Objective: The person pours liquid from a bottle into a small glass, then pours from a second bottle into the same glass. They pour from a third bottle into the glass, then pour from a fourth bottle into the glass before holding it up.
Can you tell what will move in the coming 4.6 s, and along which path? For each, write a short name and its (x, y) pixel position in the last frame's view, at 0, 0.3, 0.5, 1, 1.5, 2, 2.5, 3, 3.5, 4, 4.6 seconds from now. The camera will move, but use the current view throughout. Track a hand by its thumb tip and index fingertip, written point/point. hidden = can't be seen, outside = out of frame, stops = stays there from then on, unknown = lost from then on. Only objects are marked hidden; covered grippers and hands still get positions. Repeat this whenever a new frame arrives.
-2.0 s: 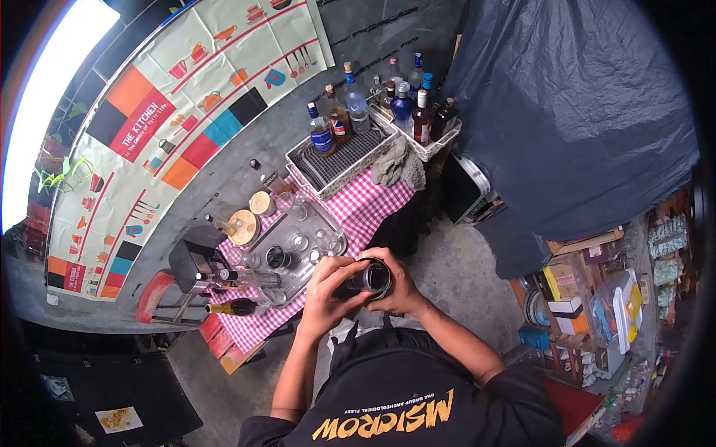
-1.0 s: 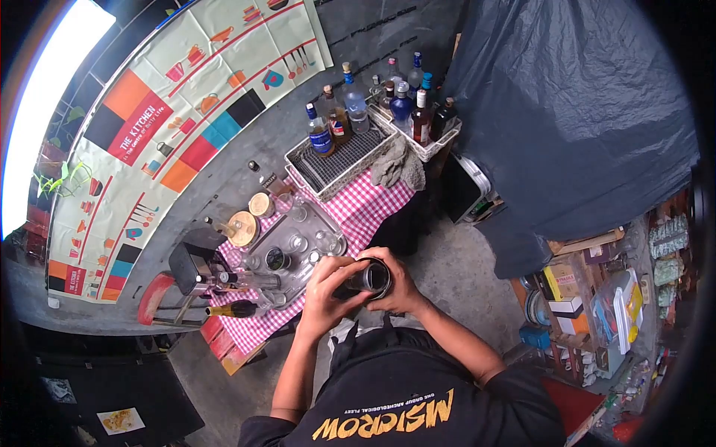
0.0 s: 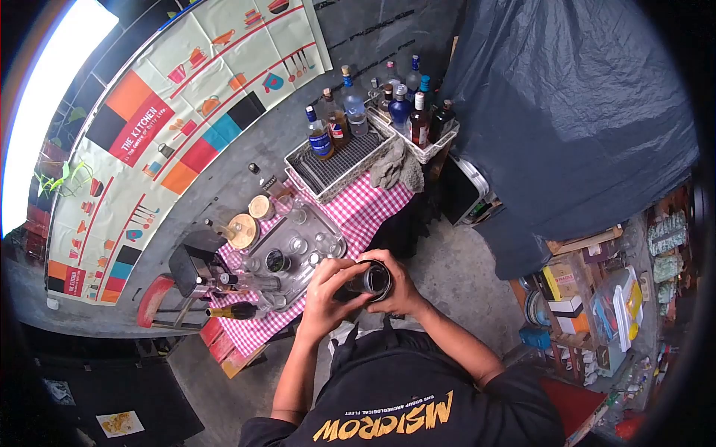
black metal shaker tin: (378, 280) (378, 282) (378, 282) (378, 282) (377, 281) (378, 279) (377, 275) (366, 273) (327, 268) (275, 273) (241, 283)
small clear measuring glass: (356, 285) (356, 287) (355, 287) (356, 287) (355, 285) (356, 282) (356, 278) (345, 274) (302, 267) (251, 271) (217, 281)
right hand: (363, 308)/(364, 257) (364, 309)/(364, 259) (363, 308)/(363, 259) (363, 309)/(364, 259) (363, 308)/(363, 258) (364, 305)/(364, 256) (362, 303)/(365, 252) (353, 300)/(354, 251) (313, 294)/(316, 245) (264, 296)/(264, 252) (233, 303)/(234, 263)

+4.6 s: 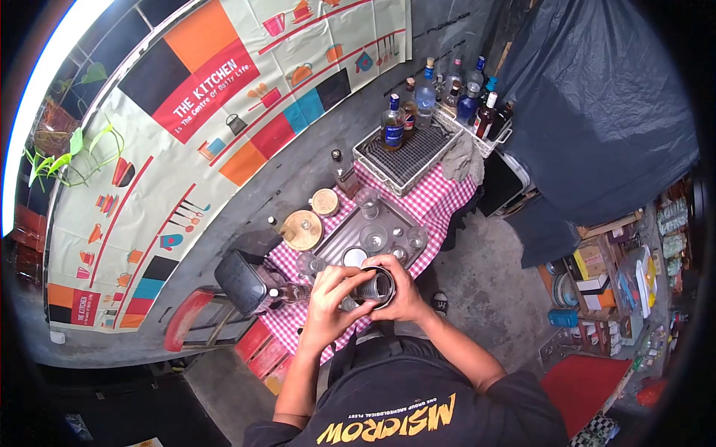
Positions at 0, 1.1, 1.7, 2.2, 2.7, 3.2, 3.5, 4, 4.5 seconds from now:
small clear measuring glass: (365, 289) (354, 293) (352, 295) (351, 296) (352, 296) (352, 297) (352, 297) (351, 294) (351, 290)
left hand: (373, 305)/(371, 273) (360, 309)/(360, 277) stops
right hand: (367, 314)/(369, 264) (352, 315)/(361, 267) (351, 317)/(360, 269) (350, 317)/(359, 269) (350, 317)/(359, 269) (351, 318)/(361, 270) (351, 317)/(361, 269) stops

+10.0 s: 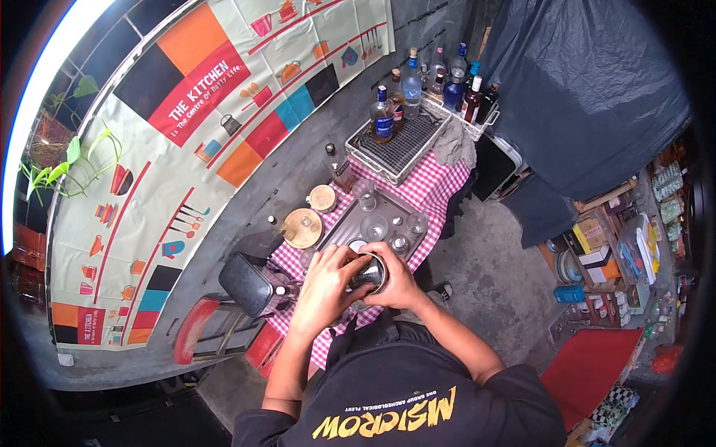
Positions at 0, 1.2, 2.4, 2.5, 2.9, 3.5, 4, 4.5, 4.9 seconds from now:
black metal shaker tin: (371, 274) (392, 251) (382, 264) stops
small clear measuring glass: (359, 276) (353, 259) (302, 275) (301, 276) (298, 280) (300, 285) (298, 280) (324, 264) (349, 261)
clear Vibe bottle with purple label: hidden hidden (332, 275) (332, 275) (332, 275) (333, 276) (335, 259) (385, 226) (431, 233)
left hand: (369, 290)/(369, 258) (355, 276)/(351, 245) (310, 286)/(293, 266) (308, 287)/(292, 267) (304, 291)/(289, 270) (307, 296)/(293, 276) (305, 291)/(289, 269) (330, 279)/(316, 252) (356, 277)/(343, 246)
right hand: (362, 298)/(363, 249) (378, 274)/(391, 232) (381, 277)/(381, 252) (381, 278)/(380, 252) (382, 279)/(380, 251) (345, 290)/(338, 267) (342, 275)/(348, 256) (397, 233)/(404, 206) (428, 240)/(439, 211)

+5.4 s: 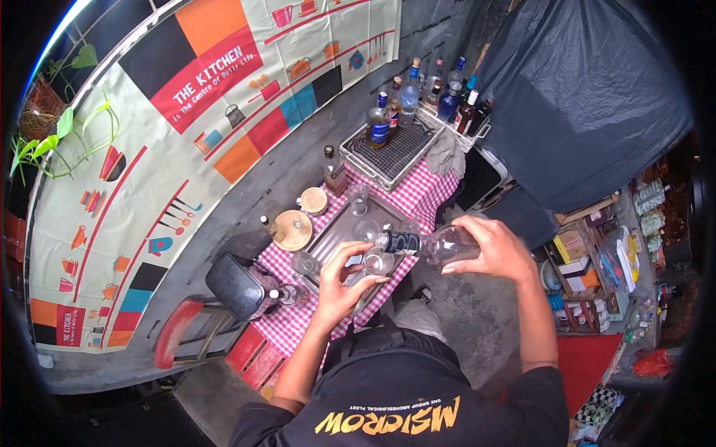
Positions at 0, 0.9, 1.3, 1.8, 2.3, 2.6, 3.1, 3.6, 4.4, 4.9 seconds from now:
small clear measuring glass: (377, 263) (384, 257) (385, 260) (385, 263) (387, 265) (389, 268) (389, 268) (392, 267) (393, 265) (394, 260)
clear Vibe bottle with purple label: (459, 245) (486, 245) (494, 247) (499, 248) (502, 248) (503, 247) (505, 233) (509, 223) (508, 191) (508, 189)
left hand: (379, 278)/(369, 246) (389, 276)/(378, 240) (390, 279)/(381, 243) (392, 282)/(383, 246) (392, 283)/(384, 249) (394, 284)/(389, 250) (396, 284)/(391, 249) (399, 283)/(393, 248) (402, 279)/(398, 243) (401, 274)/(398, 237)
right hand: (445, 273)/(455, 226) (473, 276)/(483, 226) (475, 277)/(488, 227) (476, 277)/(492, 228) (478, 277)/(496, 228) (478, 276)/(493, 226) (484, 270)/(482, 225) (484, 236)/(472, 215) (472, 224)/(463, 212) (468, 229)/(459, 227)

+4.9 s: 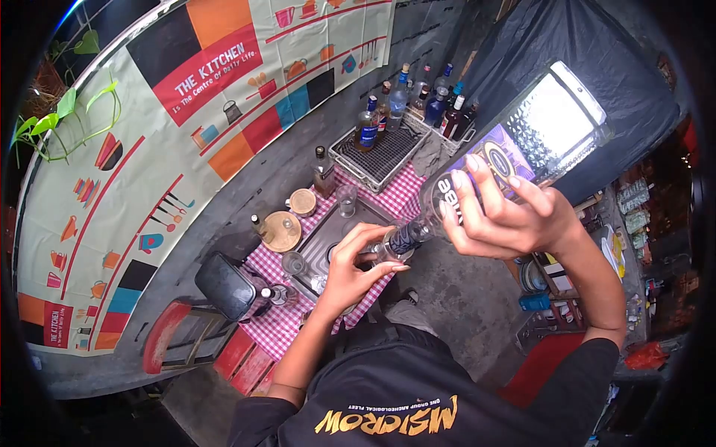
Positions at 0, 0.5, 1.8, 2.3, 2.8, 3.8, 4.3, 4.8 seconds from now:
small clear measuring glass: (390, 250) (392, 247) (377, 251) (363, 258) (346, 265) (287, 276) (281, 293) (282, 303)
clear Vibe bottle with purple label: (503, 163) (516, 170) (503, 160) (480, 183) (452, 212) (342, 252) (319, 273) (316, 282)
left hand: (397, 264)/(394, 228) (398, 262)/(394, 225) (384, 269)/(375, 234) (368, 276)/(357, 241) (354, 283)/(336, 246) (301, 288)/(278, 265) (292, 303)/(273, 282) (289, 314)/(272, 292)
right hand: (464, 211)/(457, 209) (465, 207)/(461, 218) (474, 190)/(461, 203) (470, 197)/(455, 189) (446, 233)/(438, 204) (344, 271)/(345, 240) (318, 288)/(317, 262) (316, 293)/(315, 271)

